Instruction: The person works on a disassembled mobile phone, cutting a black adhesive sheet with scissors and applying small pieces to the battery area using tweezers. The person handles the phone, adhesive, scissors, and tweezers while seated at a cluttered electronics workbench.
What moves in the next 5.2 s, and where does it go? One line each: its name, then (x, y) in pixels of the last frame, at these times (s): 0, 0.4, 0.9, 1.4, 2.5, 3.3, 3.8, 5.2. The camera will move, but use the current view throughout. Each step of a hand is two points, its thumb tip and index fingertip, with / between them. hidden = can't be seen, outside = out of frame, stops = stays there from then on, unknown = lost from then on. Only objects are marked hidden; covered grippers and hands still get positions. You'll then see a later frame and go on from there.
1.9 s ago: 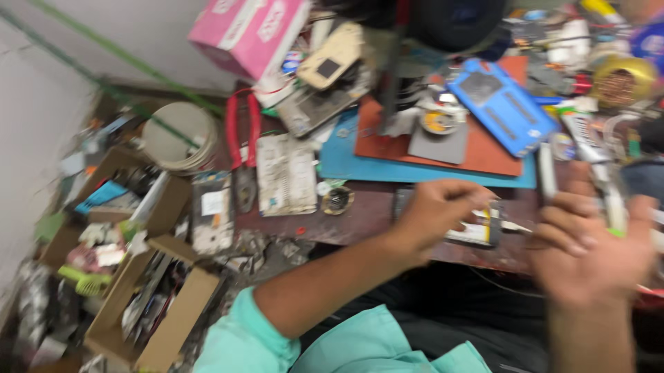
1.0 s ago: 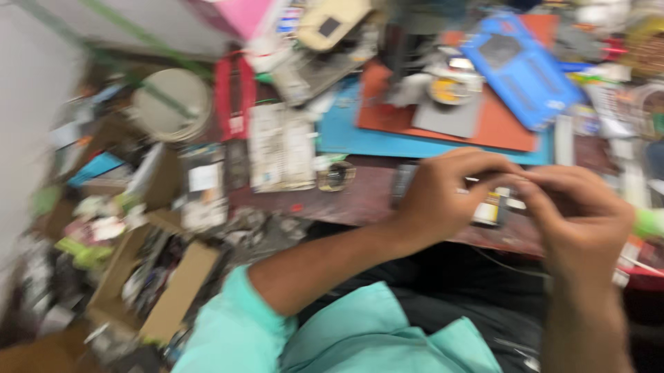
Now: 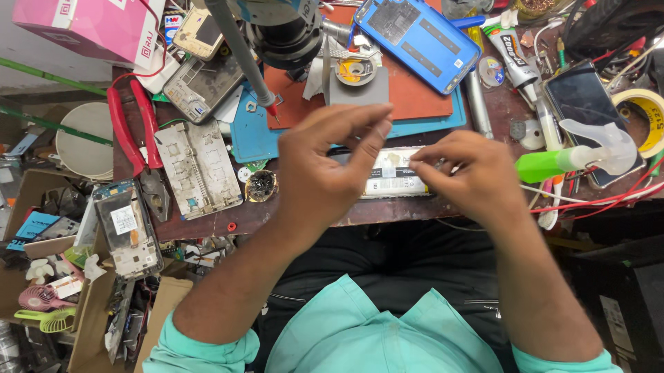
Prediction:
folded black sheet with gold print: (358, 91) (358, 91) (358, 91) (358, 91) (358, 91) (358, 91) (358, 91) (358, 124)
left hand: (383, 128)/(383, 109) (389, 128)/(395, 108) (378, 122)/(387, 105) (441, 251)/(411, 163) (397, 274)/(395, 269) (386, 183)/(403, 173) (426, 196)/(437, 142) (337, 116)/(326, 141)
right hand: (416, 163)/(419, 153) (408, 167)/(411, 159) (443, 153)/(442, 142) (467, 236)/(412, 146) (360, 269)/(355, 203) (405, 229)/(410, 177) (408, 240)/(409, 210) (383, 182)/(397, 133)

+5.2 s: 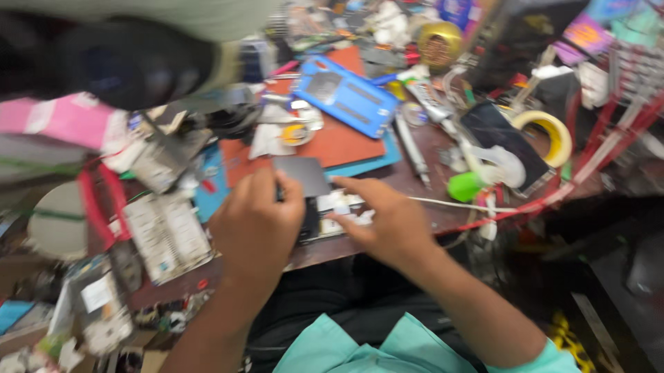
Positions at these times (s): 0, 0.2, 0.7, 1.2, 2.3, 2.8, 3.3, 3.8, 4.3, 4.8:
folded black sheet with gold print: (299, 176) (318, 189) (324, 247) (181, 308) (327, 212) (329, 220) (363, 242) (381, 199) (309, 161) (341, 246)
blue-handled cutters: (384, 79) (384, 79) (384, 79) (384, 79) (382, 61) (412, 193) (430, 188) (406, 229) (381, 272) (399, 238)
left hand: (278, 172)/(272, 194) (317, 205)/(306, 212) (343, 252)/(302, 201) (102, 337)/(107, 290) (326, 196)/(322, 188) (325, 191)/(325, 182) (371, 231)/(366, 201) (374, 229)/(369, 184) (297, 174)/(291, 163) (352, 261)/(344, 214)
right hand: (331, 221)/(336, 178) (326, 236)/(319, 187) (326, 290)/(326, 271) (508, 150)/(475, 123) (387, 51)/(403, 38) (436, 162)/(407, 171) (423, 185)/(409, 168) (416, 203)/(423, 183) (370, 296)/(359, 273) (374, 258)/(378, 228)

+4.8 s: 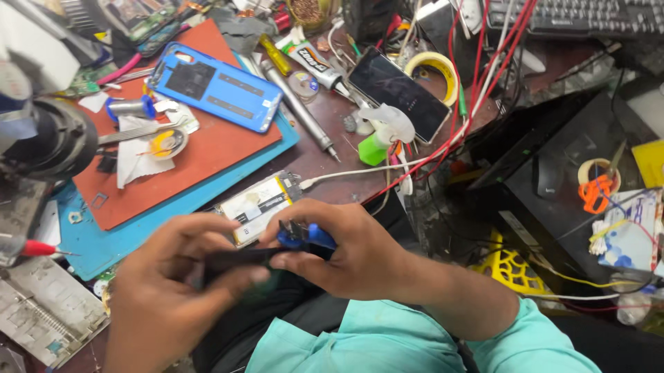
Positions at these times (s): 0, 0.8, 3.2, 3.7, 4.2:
folded black sheet with gold print: (239, 267) (197, 274) (208, 332) (219, 302) (219, 320)
orange-handled scissors: (600, 186) (600, 186) hidden (243, 266) (250, 281)
blue-handled cutters: (304, 235) (260, 214) (280, 39) stops
left hand: (264, 274)/(241, 225) (208, 262)/(210, 245) (244, 254)/(261, 262) (203, 213)/(224, 211) (213, 228)/(212, 218)
right hand: (283, 265)/(276, 234) (268, 248)/(256, 213) unknown

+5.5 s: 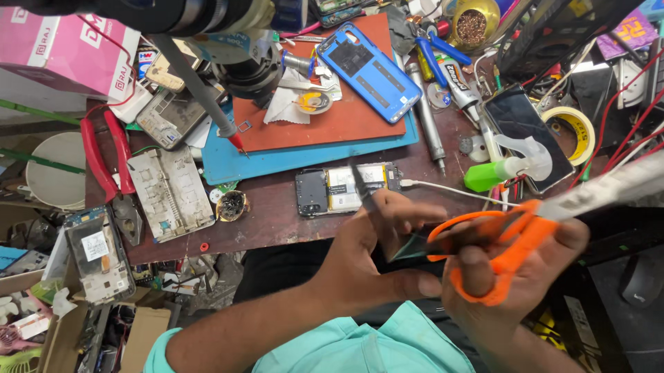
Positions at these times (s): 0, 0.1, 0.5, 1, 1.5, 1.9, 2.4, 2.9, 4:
folded black sheet with gold print: (396, 238) (413, 269) (325, 171) (359, 221) (357, 223) (355, 218) (355, 211) (361, 187) (341, 143)
orange-handled scissors: (534, 218) (499, 200) (443, 230) (411, 260) (407, 266) (406, 261) (400, 257) (404, 236) (424, 190)
left hand: (431, 293)/(437, 219) (434, 281)/(437, 235) (370, 199)/(376, 184) (406, 224)/(400, 225) (403, 225)/(390, 225) (400, 219)/(392, 220) (394, 207)/(388, 214) (397, 194)/(392, 196) (377, 159)/(378, 160)
right hand: (465, 253)/(540, 219) (441, 256)/(508, 215) (446, 281)/(427, 213) (399, 334)/(399, 249) (392, 331)/(405, 251) (389, 325)/(404, 246) (381, 307)/(398, 237) (386, 284)/(403, 219) (426, 240)/(421, 172)

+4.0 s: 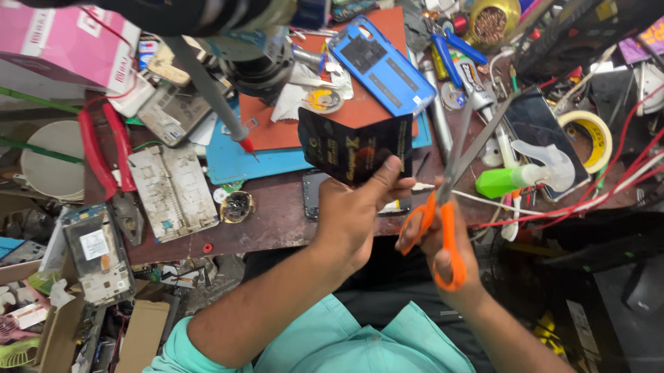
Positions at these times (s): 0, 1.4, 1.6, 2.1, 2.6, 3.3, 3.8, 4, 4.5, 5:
folded black sheet with gold print: (355, 147) (359, 170) (360, 167) (428, 165) (489, 176) (396, 126) stops
orange-handled scissors: (442, 199) (405, 225) (404, 224) (503, 203) (587, 190) (505, 170) (401, 238) (400, 216) (394, 211) (387, 207)
left hand: (394, 166)/(394, 166) (401, 182)/(396, 179) (400, 179)/(395, 178) (416, 222)/(422, 214) (432, 243)/(432, 234) (391, 175)/(393, 179) (381, 158)/(383, 162) (382, 162)/(378, 168) (379, 160)/(377, 167) (354, 135)/(354, 143)
right hand: (445, 254)/(438, 179) (384, 274)/(409, 203) (385, 275)/(409, 204) (455, 256)/(491, 189) (504, 214)/(585, 162) (480, 227)/(499, 159) (406, 300)/(397, 222) (406, 277)/(393, 201) (400, 268)/(385, 192) (392, 260)/(384, 192)

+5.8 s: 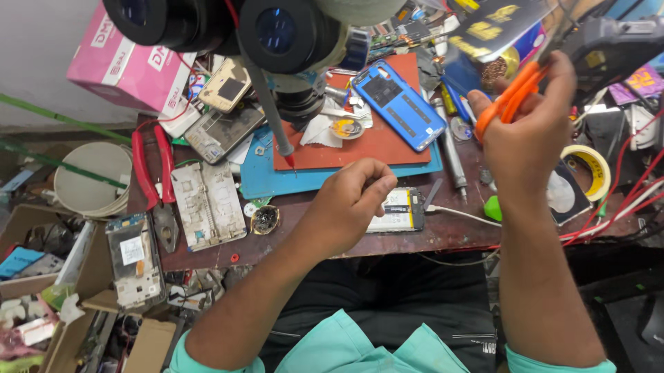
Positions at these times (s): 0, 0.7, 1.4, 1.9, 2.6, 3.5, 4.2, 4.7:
folded black sheet with gold print: (496, 36) (470, 148) stops
orange-handled scissors: (529, 78) (498, 195) (515, 183) (458, 174) (401, 197) (395, 196) stops
small piece of black sheet: hidden (432, 209) (447, 210) (415, 179) (386, 150) stops
left hand: (391, 183)/(389, 186) (429, 207)/(423, 204) (440, 216)/(434, 205) (403, 178)/(401, 180) (383, 147)/(389, 156) stops
right hand: (473, 101)/(551, 59) (436, 215)/(499, 172) (455, 216)/(506, 163) (435, 212)/(444, 162) (384, 233)/(394, 192) (380, 224)/(388, 188) stops

